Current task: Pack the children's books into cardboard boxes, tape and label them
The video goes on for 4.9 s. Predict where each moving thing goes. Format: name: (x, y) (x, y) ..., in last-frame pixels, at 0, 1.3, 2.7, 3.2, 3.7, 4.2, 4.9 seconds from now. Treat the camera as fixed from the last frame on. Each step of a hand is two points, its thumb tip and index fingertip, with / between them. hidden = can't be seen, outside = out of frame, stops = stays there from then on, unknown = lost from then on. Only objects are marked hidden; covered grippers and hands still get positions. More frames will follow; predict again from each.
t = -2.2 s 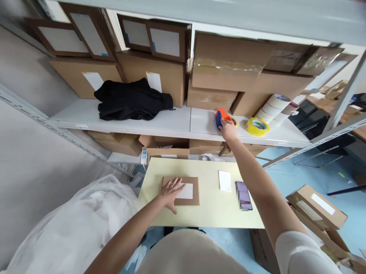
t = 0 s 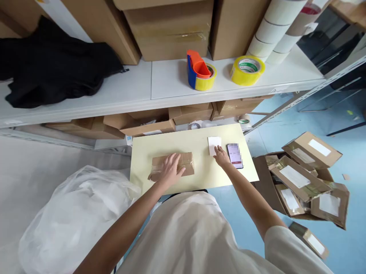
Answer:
white shipping label: (214, 145) (215, 140) (195, 135) (200, 154) (181, 169) (177, 174) (166, 173)
left hand: (183, 168)/(180, 155) (215, 138)/(215, 138) (204, 129)/(204, 131) (191, 155)/(190, 145) (166, 191)/(170, 184) (158, 205)/(163, 202) (158, 203)/(161, 205)
right hand: (215, 156)/(214, 148) (221, 141)/(227, 131) (214, 147)/(221, 138) (208, 152)/(211, 142) (171, 193)/(164, 187) (170, 204)/(159, 199) (159, 207)/(157, 202)

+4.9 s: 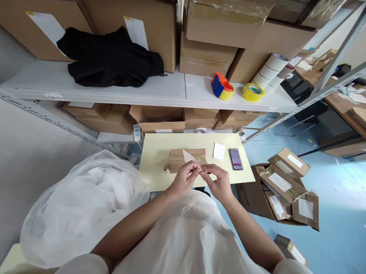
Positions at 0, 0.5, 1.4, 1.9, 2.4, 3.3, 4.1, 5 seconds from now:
white shipping label: (190, 158) (197, 157) (209, 155) (220, 163) (199, 156) (190, 166) (188, 161) (190, 157)
translucent label backing paper: hidden hidden (186, 139) (163, 115) hidden hidden hidden hidden
left hand: (201, 168)/(200, 174) (198, 170)/(197, 175) (173, 133)/(170, 135) (159, 111)/(162, 113) (204, 162)/(203, 161) (181, 165)/(177, 161) (178, 159)/(169, 149) (175, 159)/(160, 153)
right hand: (201, 172)/(198, 169) (201, 170)/(199, 172) (226, 154)/(226, 158) (228, 155)/(227, 159) (209, 152)/(208, 157) (202, 160)/(203, 164) (203, 157)/(204, 153) (210, 158)/(215, 155)

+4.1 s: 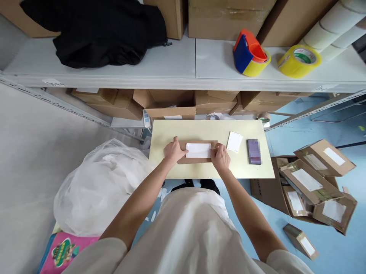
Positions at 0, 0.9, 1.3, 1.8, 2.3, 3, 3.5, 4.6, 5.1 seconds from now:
small cardboard box with white labels: (197, 151) (199, 148) (191, 151) (267, 173) (365, 186) (320, 170) stops
white shipping label: (198, 151) (202, 145) (191, 148) (257, 171) (362, 182) (318, 170) stops
left hand: (186, 151)/(177, 140) (183, 150)/(168, 143) (188, 156)/(179, 148) (287, 178)/(277, 153) outside (213, 181)/(207, 175) (205, 180)/(200, 174) outside outside
right hand: (214, 150)/(216, 146) (222, 153)/(229, 148) (207, 162)/(215, 152) (323, 208)/(328, 201) outside (254, 173)/(253, 165) (249, 162)/(252, 156) (149, 253)/(145, 253) outside

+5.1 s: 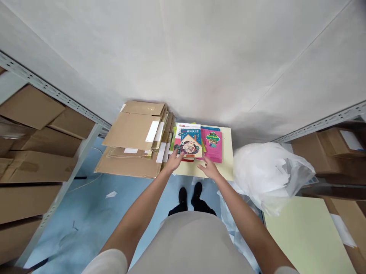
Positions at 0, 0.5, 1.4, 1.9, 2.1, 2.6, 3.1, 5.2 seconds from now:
blue illustrated children's book: (190, 143) (192, 142) (259, 216) outside outside outside outside outside
left hand: (183, 151)/(179, 148) (185, 148)/(184, 148) (230, 212)/(226, 192) outside/(289, 256) outside/(300, 268) outside/(320, 268) outside unknown
right hand: (198, 164)/(200, 155) (196, 153)/(197, 148) (263, 237)/(257, 226) outside outside outside outside outside

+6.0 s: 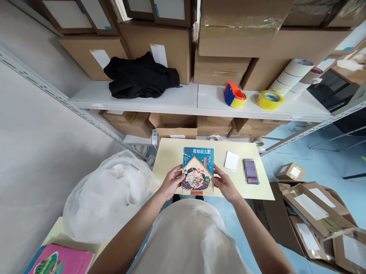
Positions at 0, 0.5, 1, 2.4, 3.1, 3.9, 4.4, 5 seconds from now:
orange and blue tape dispenser: (235, 96) (235, 96) (235, 96) (235, 96) (235, 96) (234, 97) (245, 130) (225, 173)
blue illustrated children's book: (198, 171) (193, 167) (171, 152) (169, 149) stops
left hand: (188, 174)/(186, 165) (184, 176)/(180, 162) (167, 159)/(166, 152) (165, 155)/(164, 150) (181, 165)/(182, 159) (235, 95)/(228, 96) (243, 140)/(234, 130) (225, 181)/(220, 173)
right hand: (213, 178)/(212, 164) (205, 173)/(204, 164) (177, 155)/(177, 152) (177, 156)/(181, 151) (210, 162)/(212, 160) (238, 95)/(241, 97) unknown

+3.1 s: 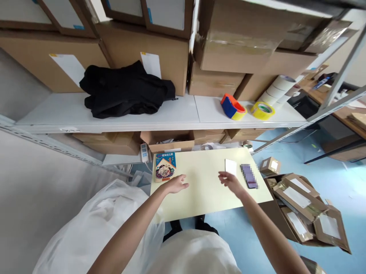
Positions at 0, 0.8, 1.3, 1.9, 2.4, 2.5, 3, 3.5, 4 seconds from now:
orange and blue tape dispenser: (233, 107) (232, 109) (248, 141) (227, 182) stops
left hand: (188, 186)/(187, 178) (234, 107)/(226, 107) (251, 153)/(239, 142) (231, 192)/(223, 183) (224, 199)/(218, 192) (216, 202)/(212, 195) (198, 208)/(195, 198) (142, 243)/(144, 229) (142, 243)/(143, 228)
right hand: (219, 178)/(219, 174) (237, 107)/(237, 108) unknown

